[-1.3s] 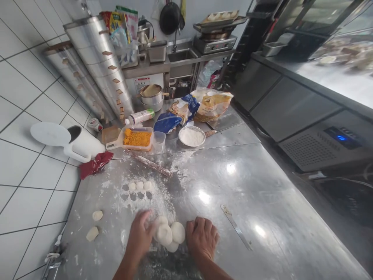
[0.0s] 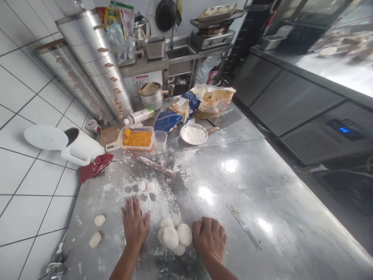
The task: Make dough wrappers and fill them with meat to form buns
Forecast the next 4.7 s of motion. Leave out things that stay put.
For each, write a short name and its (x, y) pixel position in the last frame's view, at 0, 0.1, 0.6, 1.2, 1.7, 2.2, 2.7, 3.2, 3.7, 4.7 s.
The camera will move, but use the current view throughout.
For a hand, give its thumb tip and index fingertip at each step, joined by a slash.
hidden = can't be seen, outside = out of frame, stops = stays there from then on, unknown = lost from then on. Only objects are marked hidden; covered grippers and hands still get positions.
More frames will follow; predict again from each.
white dough piece: (143, 225) (144, 226) (151, 231) (180, 206) stops
white dough piece: (142, 186) (142, 186) (142, 186) (142, 206) (134, 234) (147, 241) (163, 248) (186, 222) stops
white dough piece: (150, 187) (150, 187) (150, 187) (150, 187) (150, 187) (150, 187) (150, 187) (139, 197) (142, 210) (150, 243)
left hand: (148, 212)/(140, 198) (145, 211)/(139, 198) (146, 226)/(143, 218) (143, 207)/(143, 201) (138, 236)/(135, 219) (144, 224)/(139, 210) (156, 236)/(156, 226) (144, 200)/(144, 192) (142, 226)/(137, 210) (151, 244)/(150, 236)

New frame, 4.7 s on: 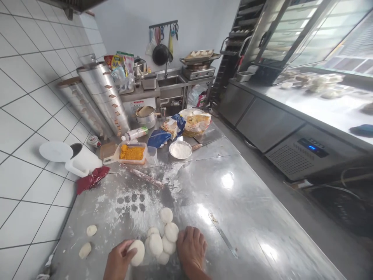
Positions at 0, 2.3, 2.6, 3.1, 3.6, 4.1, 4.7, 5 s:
wooden rolling pin: (147, 179) outside outside outside outside outside outside outside
white dough piece: (136, 252) outside outside outside outside outside outside outside
left hand: (136, 247)/(136, 242) outside outside outside/(132, 278) outside outside outside outside
right hand: (185, 232)/(185, 235) outside unknown

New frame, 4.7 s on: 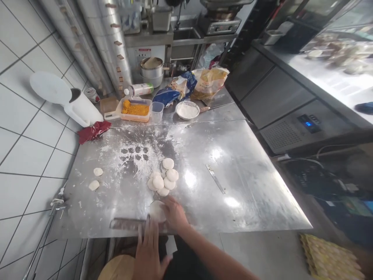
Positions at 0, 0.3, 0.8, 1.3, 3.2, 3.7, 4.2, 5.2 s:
wooden rolling pin: (149, 226) (154, 213) (153, 232) (154, 219) (136, 225) (141, 219) (144, 202) (151, 218)
white dough piece: (158, 182) (158, 182) (158, 182) (158, 182) (148, 211) (150, 210) (152, 210) (158, 210)
white dough piece: (157, 211) (159, 212) (164, 213) (164, 209) (112, 190) stops
left hand: (167, 237)/(158, 214) (169, 230)/(159, 208) (172, 242)/(163, 220) (176, 234)/(164, 211) (160, 233)/(146, 210) (159, 229)/(149, 208) (159, 215)/(150, 197) (167, 231)/(159, 209)
right hand: (164, 204)/(162, 209) (165, 205)/(161, 206) (172, 205)/(167, 206) (178, 212)/(169, 205) (152, 203)/(149, 205) (158, 204)/(151, 202) (156, 201)/(152, 201) (167, 205)/(161, 202)

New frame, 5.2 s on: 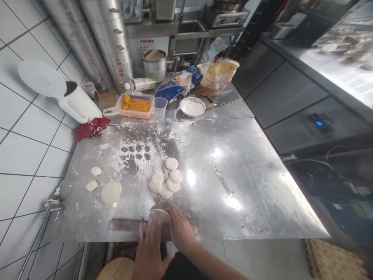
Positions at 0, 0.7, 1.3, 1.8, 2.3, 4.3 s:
wooden rolling pin: (153, 227) (156, 237) (163, 214) (147, 227) (136, 218) (123, 229)
white dough piece: (160, 216) (167, 221) (168, 212) (169, 202) (156, 211) (111, 191)
left hand: (170, 240)/(161, 216) (176, 250)/(167, 224) (180, 228)/(168, 203) (155, 228)/(152, 210) (152, 207)/(154, 206) (147, 233)/(140, 218)
right hand: (171, 212)/(163, 208) (177, 210)/(171, 212) (174, 209)/(171, 208) (173, 203)/(167, 198) (155, 211)/(156, 214) (130, 206)/(129, 189)

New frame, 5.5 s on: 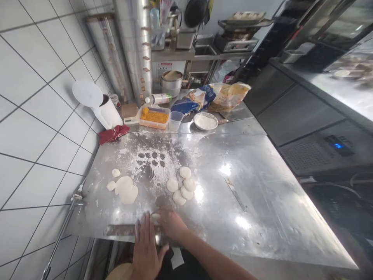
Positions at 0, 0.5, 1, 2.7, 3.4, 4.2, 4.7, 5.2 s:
wooden rolling pin: (145, 230) (151, 211) (156, 229) (158, 234) (148, 225) (149, 227) (150, 208) (156, 226)
white dough piece: (155, 218) (159, 216) (164, 215) (162, 219) (132, 186) stops
white dough piece: (173, 185) (173, 185) (173, 185) (173, 185) (173, 185) (173, 185) (168, 200) (163, 216)
left hand: (165, 235)/(154, 214) (168, 225)/(158, 204) (177, 246)/(166, 219) (171, 252)/(161, 231) (166, 233)/(156, 215) (160, 231)/(159, 219) (168, 218)/(156, 197) (177, 242)/(164, 215)
right hand: (159, 213)/(156, 213) (164, 210)/(161, 211) (170, 211)/(167, 213) (167, 216)/(164, 216) (153, 198)/(152, 186) (166, 193)/(163, 189) (160, 205)/(158, 206) (169, 210)/(165, 211)

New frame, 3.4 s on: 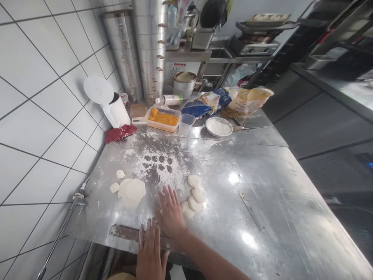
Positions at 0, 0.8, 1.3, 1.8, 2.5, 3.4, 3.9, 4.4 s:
wooden rolling pin: (150, 238) (152, 240) (153, 219) (158, 241) (165, 235) (160, 247) (158, 253) (162, 244)
white dough piece: (180, 194) (180, 194) (174, 210) (167, 229) (171, 219) (181, 238) (163, 234) (135, 192)
left hand: (169, 249)/(160, 227) (163, 245)/(163, 231) (173, 232)/(161, 207) (181, 261)/(169, 228) (188, 258)/(178, 228) unknown
right hand: (157, 208)/(157, 194) (172, 203)/(168, 198) (165, 216)/(162, 216) (174, 223)/(170, 223) (183, 225)/(177, 226) (196, 237)/(187, 231) (173, 229)/(170, 230) unknown

